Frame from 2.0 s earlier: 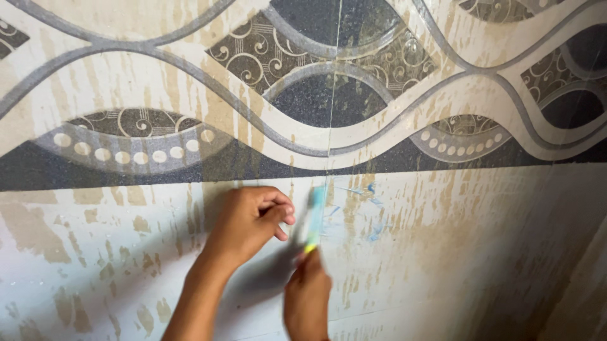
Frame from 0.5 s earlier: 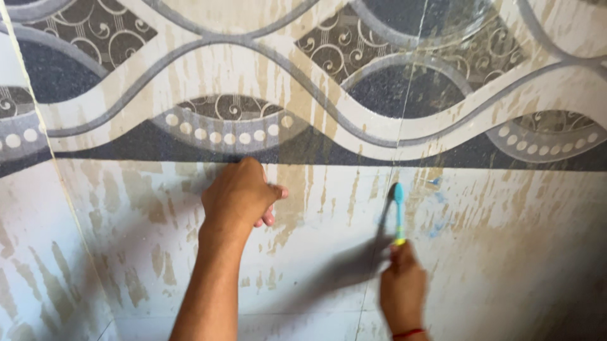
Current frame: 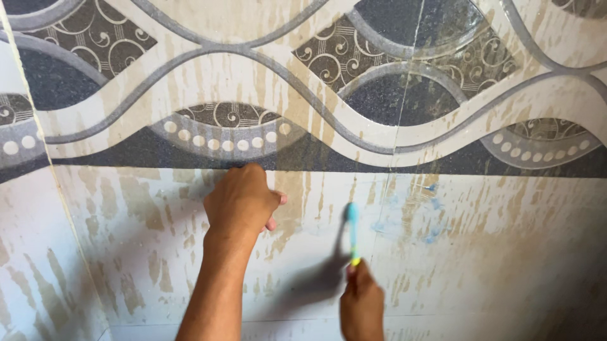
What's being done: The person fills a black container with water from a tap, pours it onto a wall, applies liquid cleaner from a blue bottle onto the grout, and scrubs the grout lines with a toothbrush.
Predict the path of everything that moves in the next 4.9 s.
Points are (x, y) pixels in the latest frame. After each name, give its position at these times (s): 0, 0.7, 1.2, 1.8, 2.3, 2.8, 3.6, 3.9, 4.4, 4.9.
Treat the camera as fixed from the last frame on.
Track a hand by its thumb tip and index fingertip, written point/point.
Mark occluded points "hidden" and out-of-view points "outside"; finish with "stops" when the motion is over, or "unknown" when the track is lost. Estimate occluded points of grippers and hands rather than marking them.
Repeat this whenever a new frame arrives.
blue and yellow toothbrush: (354, 248) (355, 231) (355, 246) (346, 244) (347, 262) (311, 264) (306, 246) (314, 208) (305, 234) (300, 266)
left hand: (283, 195)/(268, 206) (310, 205)/(293, 214) (310, 201)/(295, 210) (314, 205)/(294, 218) (304, 208)/(294, 222) (248, 249)/(256, 254) (326, 243)/(333, 253) (335, 223)/(327, 234) (331, 249)/(334, 261) (325, 258)/(335, 270)
right hand: (353, 268)/(350, 271) (354, 253)/(354, 263) (352, 264)/(351, 267) (344, 260)/(340, 266) (336, 279)/(328, 286) (311, 276)/(312, 271) (340, 277)/(336, 255) (338, 263)/(337, 240) (343, 271)/(344, 257) (342, 284)/(338, 271)

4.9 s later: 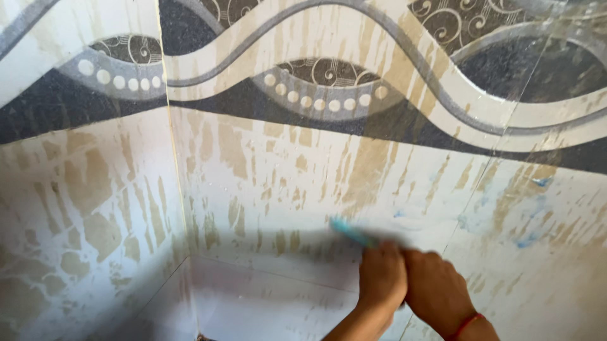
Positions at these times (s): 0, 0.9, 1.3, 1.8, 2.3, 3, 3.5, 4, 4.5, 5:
blue and yellow toothbrush: (361, 239) (366, 256) (386, 244) (475, 240) (431, 267) (456, 265) (455, 240) (495, 215) (507, 188) (491, 232)
left hand: (390, 236)/(397, 252) (306, 308)/(307, 310) (305, 310)/(308, 313) (362, 273)/(367, 274) (420, 233)/(437, 226) (454, 251)/(453, 250) (447, 252)/(440, 240) (459, 217)/(476, 219) (475, 195)/(480, 209) (472, 230)/(464, 238)
right hand: (403, 266)/(401, 253) (394, 268)/(382, 265) (420, 265)/(405, 260) (468, 258)/(462, 265) (424, 276)/(411, 286) (452, 279)/(436, 276) (466, 322)/(451, 319) outside outside outside

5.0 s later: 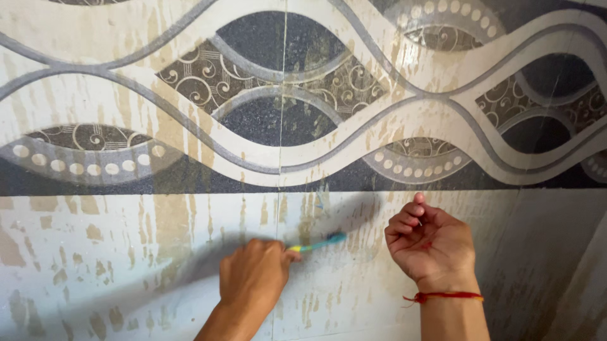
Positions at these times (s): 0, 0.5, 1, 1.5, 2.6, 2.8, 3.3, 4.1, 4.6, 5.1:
blue and yellow toothbrush: (306, 247) (272, 219) (278, 201) (290, 194) (335, 205) (313, 214) (358, 230) (371, 264) (340, 257) (366, 274)
left hand: (290, 251)/(290, 259) (239, 227)/(251, 238) (250, 209)/(252, 217) (270, 199)/(250, 215) (252, 229)/(257, 224) (247, 209)/(259, 198) (258, 207)/(267, 187) (282, 206)/(278, 182) (287, 211)/(281, 183) (288, 214)/(281, 185)
right hand: (425, 208)/(419, 199) (408, 202)/(404, 195) (405, 197)/(401, 190) (393, 196)/(391, 191) (337, 222)/(330, 226) (320, 241)/(316, 247) (352, 249)/(341, 259) (357, 268)/(341, 272) (334, 266)/(319, 275) (344, 281)/(327, 287)

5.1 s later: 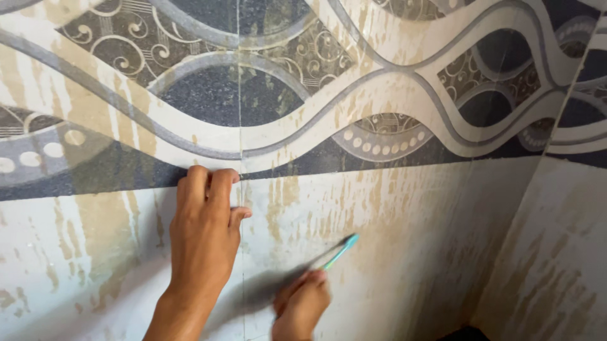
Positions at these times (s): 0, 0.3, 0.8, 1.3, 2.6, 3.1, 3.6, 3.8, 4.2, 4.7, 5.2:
blue and yellow toothbrush: (332, 261) (312, 268) (311, 277) (294, 265) (272, 310) (275, 283) (265, 282) (274, 267) (279, 280) (254, 292) (262, 287)
left hand: (248, 210)/(237, 177) (248, 215)/(236, 179) (251, 222)/(242, 190) (255, 226)/(250, 206) (241, 246)/(247, 239) (232, 237)/(246, 225) (230, 232)/(241, 222) (232, 234)/(242, 223) (230, 235)/(237, 228) (221, 239)/(235, 228) (212, 234)/(227, 218)
right hand: (311, 273)/(293, 282) (299, 285)/(280, 294) (306, 289)/(290, 297) (285, 285)/(273, 298) (255, 314)/(243, 324) (268, 302)/(248, 318) (271, 290)/(255, 320) (278, 278)/(263, 305) (284, 292)/(269, 317) (260, 304)/(250, 331) (268, 298)/(257, 325)

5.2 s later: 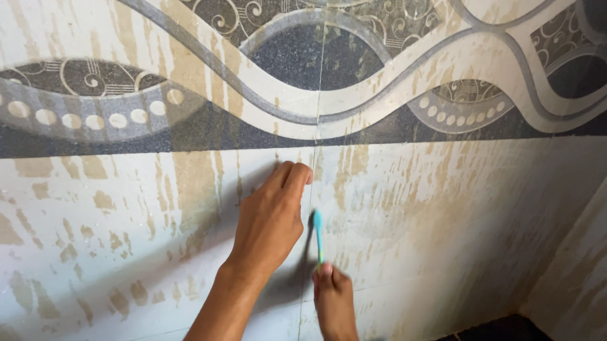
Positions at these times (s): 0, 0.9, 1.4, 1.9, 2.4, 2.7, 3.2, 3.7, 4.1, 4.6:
blue and yellow toothbrush: (320, 251) (320, 254) (322, 240) (318, 232) (321, 224) (321, 218) (344, 227) (318, 242) (318, 260) (322, 254)
left hand: (290, 194)/(306, 180) (298, 192)/(307, 181) (302, 188)/(302, 173) (295, 187)/(298, 179) (295, 187)/(296, 178) (301, 186)/(296, 178) (309, 188)/(300, 184) (308, 188)/(300, 184) (308, 189)/(304, 188) (318, 263)/(309, 276)
right hand: (326, 261)/(315, 284) (330, 255)/(323, 276) (329, 248)/(323, 266) (325, 242)/(315, 261) (329, 236)/(317, 254) (328, 232)/(321, 256) (350, 235)/(337, 256) (323, 255)/(318, 267) (325, 275)/(313, 285) (308, 278)/(297, 275)

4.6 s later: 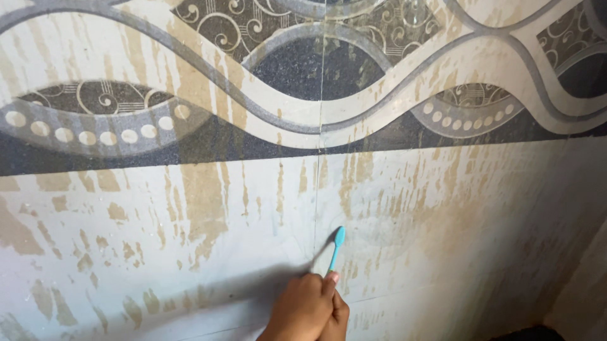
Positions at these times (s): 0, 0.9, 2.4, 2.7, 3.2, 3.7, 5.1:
blue and yellow toothbrush: (333, 264) (315, 252) (303, 233) (296, 230) (301, 218) (314, 209) (316, 234)
left hand: (329, 273)/(321, 287) (315, 264)/(320, 286) (305, 249)/(299, 259) (305, 250)/(303, 245) (302, 231)/(294, 261) (314, 220)/(304, 255) (321, 244)/(319, 270)
right hand: (320, 289)/(309, 286) (314, 277)/(301, 282) (305, 262)/(293, 274) (302, 260)/(290, 269) (300, 255)/(286, 270) (310, 250)/(297, 258) (321, 262)/(304, 266)

